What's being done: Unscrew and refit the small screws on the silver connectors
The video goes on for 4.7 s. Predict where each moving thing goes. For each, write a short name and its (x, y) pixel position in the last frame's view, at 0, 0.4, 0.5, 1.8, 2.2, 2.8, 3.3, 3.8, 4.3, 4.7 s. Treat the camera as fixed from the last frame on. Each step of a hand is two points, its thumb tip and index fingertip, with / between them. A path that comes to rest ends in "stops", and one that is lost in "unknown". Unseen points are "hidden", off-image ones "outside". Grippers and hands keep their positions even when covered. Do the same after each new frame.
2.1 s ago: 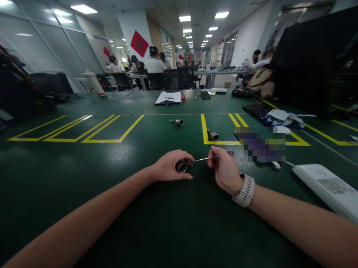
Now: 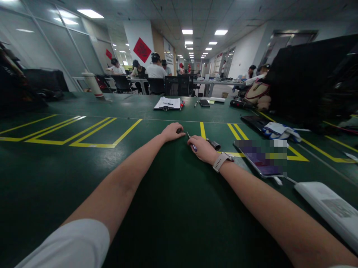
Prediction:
purple-handled screwdriver: (193, 145) (200, 142) (199, 142) (200, 144) (206, 164) (211, 188) (212, 190) (212, 193) (210, 251) (209, 259)
silver connector: (180, 131) (178, 136) (177, 142) (189, 221) (169, 198) (157, 180) (166, 196) (170, 195) (168, 194) (171, 204)
small screw: hidden hidden hidden hidden hidden (182, 213) (185, 213) (185, 211) (178, 201) hidden
left hand: (185, 134)/(183, 132) (181, 139)/(179, 139) (180, 145)/(178, 146) (205, 235)/(192, 213) (174, 198)/(178, 187) (172, 184)/(171, 168) (175, 204)/(179, 184) (177, 204)/(180, 183) (174, 200)/(176, 181) (176, 206)/(179, 191)
right hand: (191, 146)/(187, 146) (198, 142)/(194, 142) (198, 142)/(194, 142) (193, 144)/(190, 143) (191, 161)/(190, 165) (200, 182)/(196, 196) (201, 186)/(198, 196) (197, 193)/(200, 202) (193, 238)/(188, 237) (191, 241)/(187, 239)

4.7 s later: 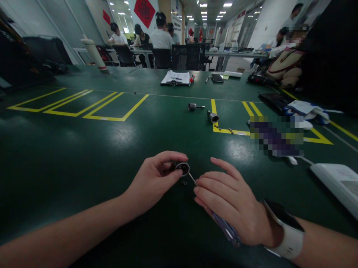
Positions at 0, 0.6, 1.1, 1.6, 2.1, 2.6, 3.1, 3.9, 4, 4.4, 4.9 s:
purple-handled screwdriver: (217, 214) (212, 223) (220, 174) (210, 219) (218, 226) (215, 222) (213, 224) (218, 184) (216, 198) (219, 222) (219, 221)
silver connector: (182, 169) (180, 171) (178, 159) (180, 159) (181, 162) (183, 171) (180, 172) (178, 155) (178, 154) (178, 158) (186, 173)
small screw: (185, 184) (185, 184) (185, 184) (185, 184) (185, 184) (185, 184) (185, 184) (185, 184) (187, 183) (185, 170) hidden
left hand: (186, 172)/(188, 160) (184, 172)/(187, 166) (182, 166)/(180, 149) (184, 169)/(184, 150) (185, 169)/(185, 153) (188, 174)/(190, 162) (187, 172)/(190, 161) (183, 162)/(180, 147) (183, 160)/(179, 146) (183, 163)/(181, 150) (190, 179)/(192, 163)
right hand: (200, 200)/(196, 198) (196, 205)/(191, 205) (204, 171)/(203, 180) (198, 209)/(193, 210) (201, 208)/(196, 207) (197, 200)/(194, 200) (196, 203)/(192, 204) (201, 184)/(200, 191) (200, 194)/(198, 200) (202, 205)/(196, 204) (201, 203)/(196, 204)

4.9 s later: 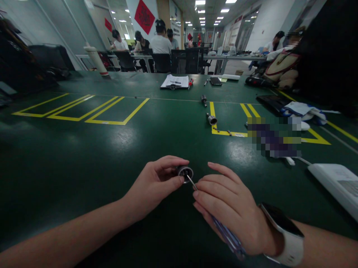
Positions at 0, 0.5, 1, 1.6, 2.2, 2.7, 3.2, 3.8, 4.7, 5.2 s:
purple-handled screwdriver: (216, 220) (213, 231) (212, 235) (213, 235) (213, 227) (214, 155) (205, 159) (207, 153) (209, 153) (209, 156)
silver connector: (185, 174) (182, 179) (182, 180) (181, 177) (181, 175) (179, 143) (177, 144) (179, 150) (177, 148) (179, 153)
left hand: (188, 180)/(191, 164) (182, 177)/(191, 170) (182, 177)/(191, 169) (182, 174)/(190, 166) (182, 172)/(189, 164) (185, 150)/(186, 138) (188, 147)/(183, 145) (187, 151)/(183, 153) (186, 149)/(182, 151) (184, 153)/(183, 154)
right hand: (199, 203)/(195, 204) (196, 211)/(193, 211) (195, 213)/(192, 213) (198, 215)/(193, 215) (197, 208)/(191, 207) (200, 155)/(192, 153) (196, 158)/(188, 154) (199, 153)/(192, 151) (200, 153)/(193, 152) (198, 156)/(191, 156)

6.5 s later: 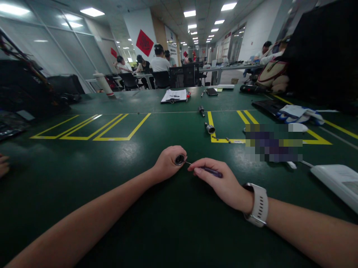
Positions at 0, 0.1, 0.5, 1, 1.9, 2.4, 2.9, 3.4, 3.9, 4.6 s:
purple-handled screwdriver: (206, 170) (206, 168) (206, 162) (207, 164) (204, 161) (202, 158) (205, 163) (205, 163) (201, 170) (201, 171)
right hand: (196, 170)/(189, 170) (196, 169)/(189, 169) (198, 164)/(192, 164) (197, 166)/(190, 166) (197, 161)/(191, 161) (200, 157)/(194, 158) (194, 164)/(187, 163) (196, 164)/(189, 165) (191, 170)/(183, 169) (193, 171)/(185, 172)

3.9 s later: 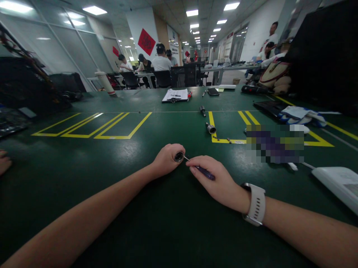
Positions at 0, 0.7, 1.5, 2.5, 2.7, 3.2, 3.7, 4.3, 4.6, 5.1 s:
purple-handled screwdriver: (201, 170) (201, 171) (205, 161) (201, 159) (203, 163) (201, 159) (205, 161) (207, 161) stops
right hand: (191, 170)/(183, 169) (193, 170)/(186, 171) (195, 162)/(189, 165) (197, 158)/(192, 160) (193, 164)/(188, 165) (200, 158)/(196, 160) (196, 162)/(188, 163) (200, 161)/(195, 165) stops

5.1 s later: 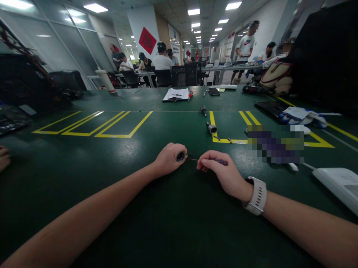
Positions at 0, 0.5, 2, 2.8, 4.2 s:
purple-handled screwdriver: (211, 160) (212, 160) (204, 158) (205, 154) (191, 153)
silver connector: (180, 156) (181, 157) (180, 157) (180, 154) (171, 155)
left hand: (186, 157)/(184, 158) (187, 158)/(184, 159) (183, 156)/(183, 158) (181, 155)/(183, 156) (175, 164)/(178, 157)
right hand: (201, 160)/(198, 165) (203, 159)/(201, 165) (200, 156)/(194, 159) (205, 151)/(202, 154) (185, 159)/(181, 153)

